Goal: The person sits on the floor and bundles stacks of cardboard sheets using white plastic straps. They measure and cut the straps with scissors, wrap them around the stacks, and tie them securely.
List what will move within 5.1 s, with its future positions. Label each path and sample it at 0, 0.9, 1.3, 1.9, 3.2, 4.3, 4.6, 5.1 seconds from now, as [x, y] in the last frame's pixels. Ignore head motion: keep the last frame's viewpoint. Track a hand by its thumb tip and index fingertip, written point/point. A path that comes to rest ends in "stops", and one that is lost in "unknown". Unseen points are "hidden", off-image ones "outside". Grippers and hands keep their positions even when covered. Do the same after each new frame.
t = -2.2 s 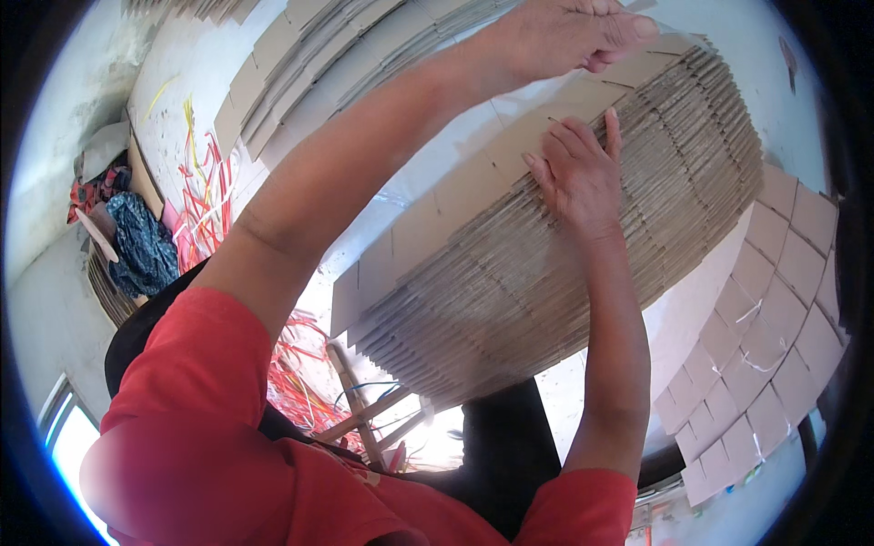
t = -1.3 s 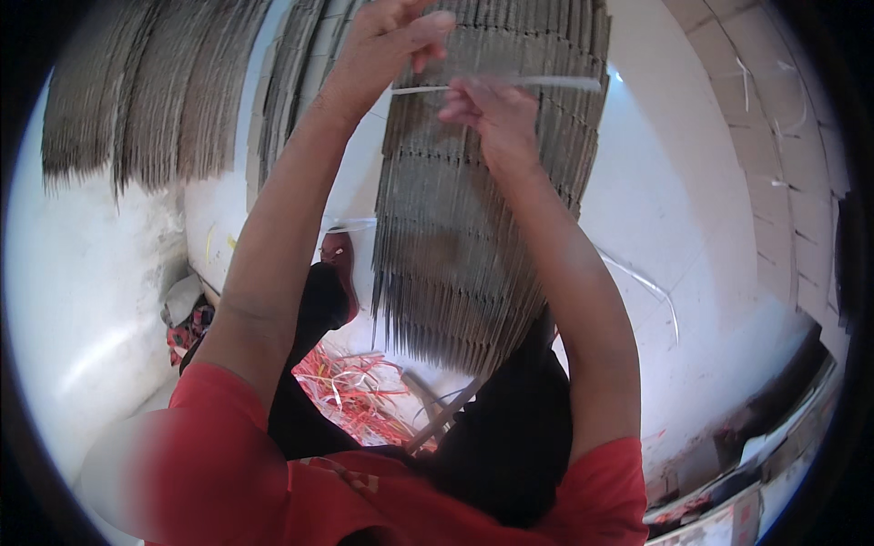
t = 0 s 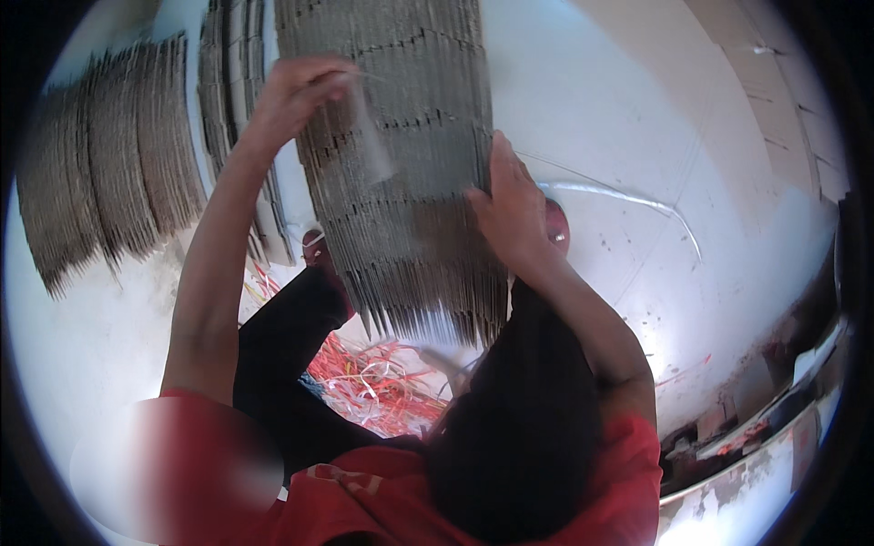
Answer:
white plastic strap with a knotted end: [352, 85] [360, 95] [373, 89] [364, 90] hidden [383, 96] [386, 93] [389, 101]
left hand: [342, 79]/[351, 70] [399, 73]/[399, 59] [409, 75]/[399, 63] [411, 62]/[433, 55] [427, 74]/[447, 62] [404, 91]/[401, 80] [423, 79]/[425, 65] [408, 63]/[411, 64]
right hand: [474, 189]/[500, 133] [496, 135]/[490, 132] [527, 161]/[527, 146] [539, 188]/[540, 186] [588, 199]/[585, 186] [606, 135]/[599, 139] [619, 69]/[610, 75] outside

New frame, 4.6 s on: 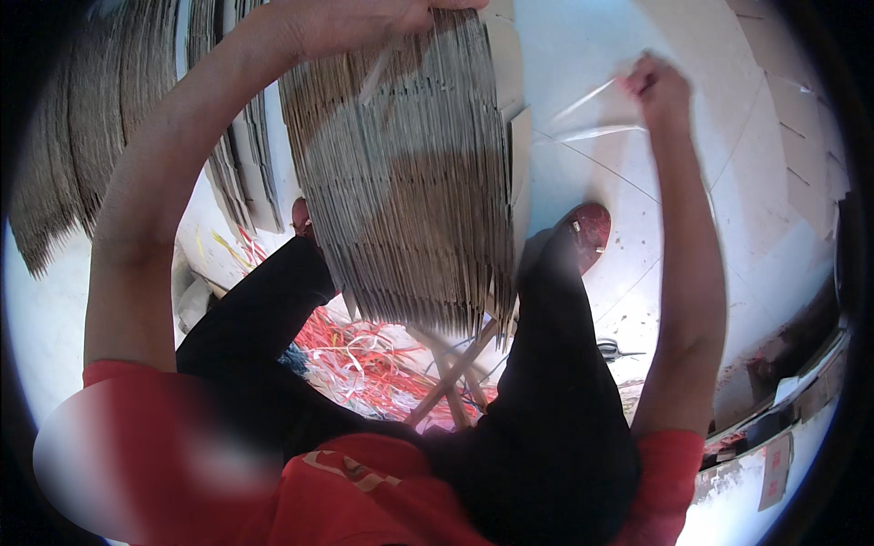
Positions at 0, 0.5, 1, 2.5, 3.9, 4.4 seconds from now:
white plastic strap with a knotted end: [386, 55] [389, 64] [384, 72] [374, 113] [386, 99] [357, 71]
long white plastic strap: [621, 128] [621, 128] [621, 128] [551, 130] [611, 16] [611, 16]
left hand: [433, 39]/[436, 24] [415, 21]/[418, 22] [412, 24]/[451, 14] [385, 73]/[379, 71] [386, 59]/[421, 36] [362, 51]/[384, 46]

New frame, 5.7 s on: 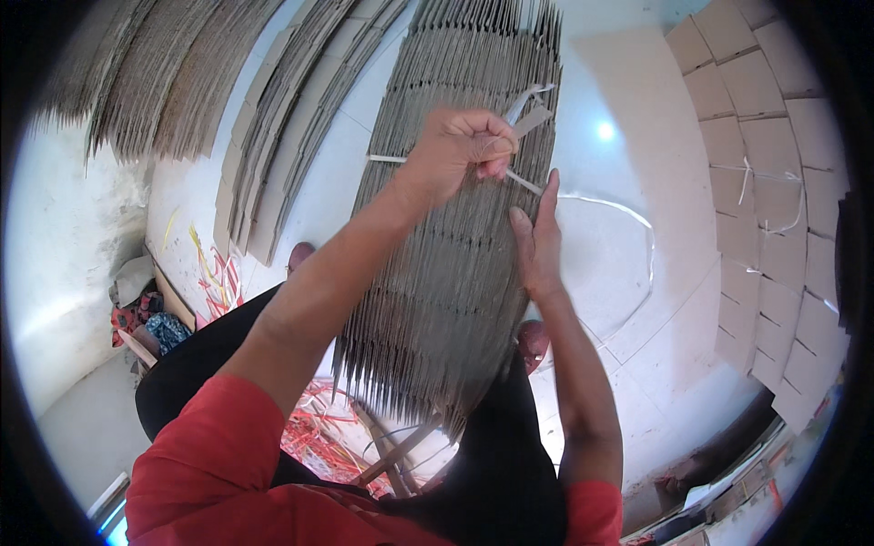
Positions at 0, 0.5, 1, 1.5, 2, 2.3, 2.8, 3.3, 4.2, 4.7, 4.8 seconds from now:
white plastic strap with a knotted end: [508, 171] [508, 182] [479, 181] [478, 165] hidden hidden hidden [488, 168] [494, 157] [497, 169] [498, 164]
long white plastic strap: [635, 214] [635, 214] [636, 291] [572, 331] stops
left hand: [512, 147]/[514, 152] [504, 170]/[508, 173] [468, 158]/[467, 161] [465, 135]/[466, 140] [512, 149]/[514, 158] [487, 151]/[489, 154] [492, 152]/[492, 161] [479, 141]/[488, 146] [553, 160]/[546, 164] [382, 138]/[342, 96] [390, 133]/[355, 92]
right hand: [515, 211]/[555, 174] [554, 200]/[556, 179] [570, 283]/[569, 285] [570, 262]/[582, 238] [530, 447]/[533, 448] [457, 461]/[455, 457] [444, 451]/[439, 421] [541, 421]/[545, 421] [529, 150]/[531, 126] [520, 147]/[510, 175] [518, 145]/[508, 174]

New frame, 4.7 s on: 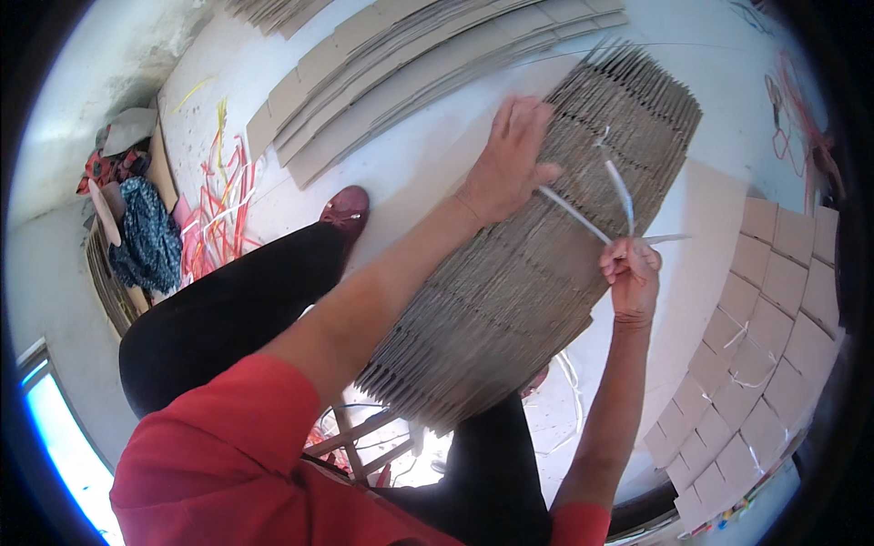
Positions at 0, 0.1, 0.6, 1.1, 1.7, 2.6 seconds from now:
white plastic strap with a knotted end: [609, 243] [614, 241] [623, 237] [643, 241] stops
left hand: [555, 165]/[554, 106] [556, 161]/[555, 106] [611, 239]/[626, 235] [593, 164]/[591, 169] [651, 242]/[656, 242] [644, 248]/[637, 253]
right hand: [637, 240]/[616, 254] [637, 239]/[616, 253] [642, 240]/[628, 235] [651, 249]/[643, 244] [638, 240]/[629, 238] [643, 250]/[645, 244]

